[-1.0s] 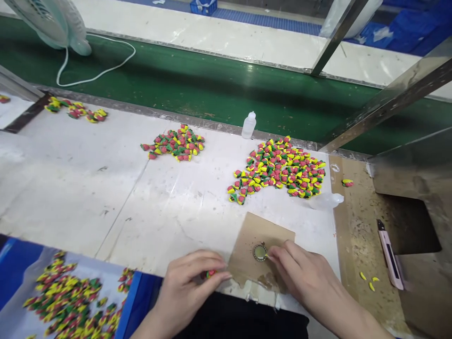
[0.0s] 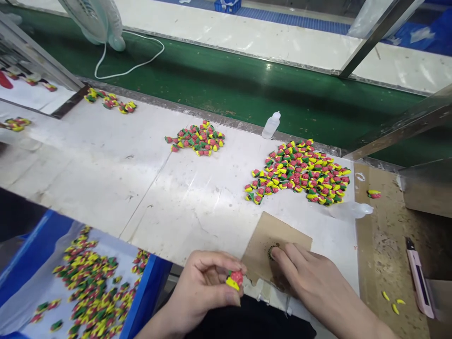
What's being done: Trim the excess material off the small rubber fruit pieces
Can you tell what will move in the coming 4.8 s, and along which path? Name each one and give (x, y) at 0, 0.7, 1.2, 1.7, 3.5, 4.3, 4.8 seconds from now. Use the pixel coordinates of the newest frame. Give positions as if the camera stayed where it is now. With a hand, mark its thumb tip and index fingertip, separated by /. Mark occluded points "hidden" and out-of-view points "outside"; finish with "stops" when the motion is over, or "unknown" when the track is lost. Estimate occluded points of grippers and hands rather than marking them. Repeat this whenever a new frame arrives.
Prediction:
red, yellow and green rubber fruit piece: (235, 280) (272, 309) (278, 312) (284, 317) outside outside outside
left hand: (242, 302)/(234, 271) outside/(275, 298) outside/(284, 300) outside/(283, 301) outside outside outside
right hand: (296, 258)/(277, 258) (295, 309)/(281, 318) (299, 308)/(284, 320) unknown

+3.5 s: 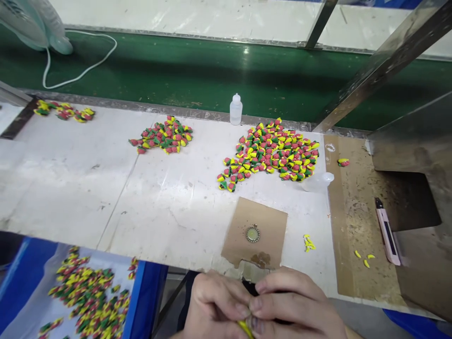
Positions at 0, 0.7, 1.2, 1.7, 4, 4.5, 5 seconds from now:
red, yellow and green rubber fruit piece: (246, 325) (264, 329) outside outside hidden hidden (215, 173)
left hand: outside/(248, 336) outside/(289, 326) outside outside unknown

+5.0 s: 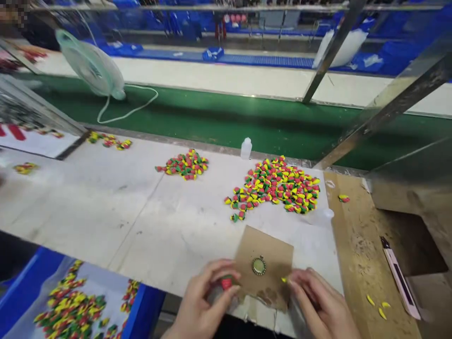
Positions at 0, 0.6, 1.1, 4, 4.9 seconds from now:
red, yellow and green rubber fruit piece: (226, 282) (213, 283) (212, 274) (246, 328) outside
left hand: (237, 285)/(238, 268) (232, 283)/(223, 281) (219, 275)/(217, 267) outside/(246, 308) outside/(270, 335)

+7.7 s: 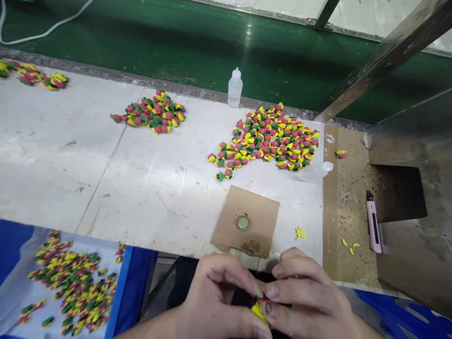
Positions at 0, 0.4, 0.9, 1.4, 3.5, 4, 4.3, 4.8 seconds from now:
red, yellow and green rubber fruit piece: (260, 310) (251, 308) (256, 325) (257, 332) (210, 173) stops
red, yellow and green rubber fruit piece: hidden hidden hidden hidden (138, 136) (183, 224) (239, 332) (225, 317)
tiny yellow rubber banana: hidden hidden hidden hidden hidden hidden (284, 334) (264, 310)
left hand: outside/(252, 296) outside/(263, 298) outside/(272, 310) outside/(295, 330) (152, 128)/(151, 132) (284, 327)/(294, 305) (273, 338)/(290, 330) (267, 323)/(280, 319)
right hand: (272, 300)/(261, 314) (291, 327)/(266, 298) (272, 322)/outside outside/(235, 336) unknown

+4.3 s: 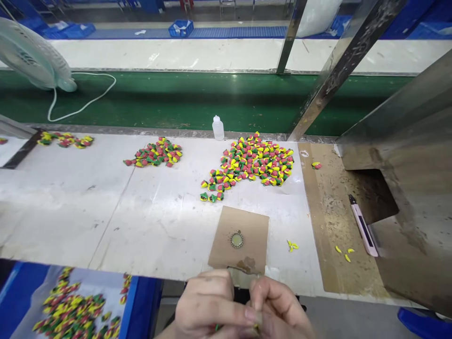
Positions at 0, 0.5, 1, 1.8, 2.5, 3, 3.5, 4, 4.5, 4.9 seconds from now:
red, yellow and green rubber fruit piece: (218, 328) (210, 321) (221, 283) (175, 249) (159, 251) (167, 256) (191, 281) (197, 286) (199, 296) (201, 291)
tiny yellow rubber banana: (256, 327) (249, 317) hidden hidden hidden (231, 244) (203, 281) (206, 284) (213, 292) (211, 295)
left hand: (248, 333)/(260, 322) (248, 325)/(256, 317) (235, 293)/(245, 264) (189, 245)/(190, 243) (158, 253)/(161, 244) (169, 264)/(168, 250) (210, 312)/(188, 269) (214, 314)/(197, 270) (210, 332)/(195, 282) (209, 325)/(200, 273)

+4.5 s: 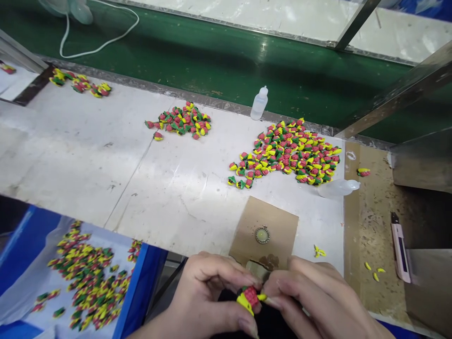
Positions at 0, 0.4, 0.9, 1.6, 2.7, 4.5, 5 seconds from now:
red, yellow and green rubber fruit piece: (249, 299) (253, 297) (257, 301) (267, 319) (287, 334) (232, 187) (232, 187)
red, yellow and green rubber fruit piece: (158, 137) (158, 137) (158, 137) (158, 137) (158, 137) hidden (176, 198)
tiny yellow rubber banana: (262, 298) (261, 302) (263, 309) hidden hidden hidden hidden
left hand: outside/(248, 285) (265, 338)/(254, 276) outside/(266, 287) outside/(259, 298) outside/(323, 335) (164, 139)/(156, 136) (194, 187)/(178, 187)
right hand: (276, 297)/(270, 305) (281, 297)/(270, 309) (281, 305)/(269, 312) (282, 322)/(266, 315) outside/(259, 332) (350, 261)/(330, 249) (338, 259)/(322, 258)

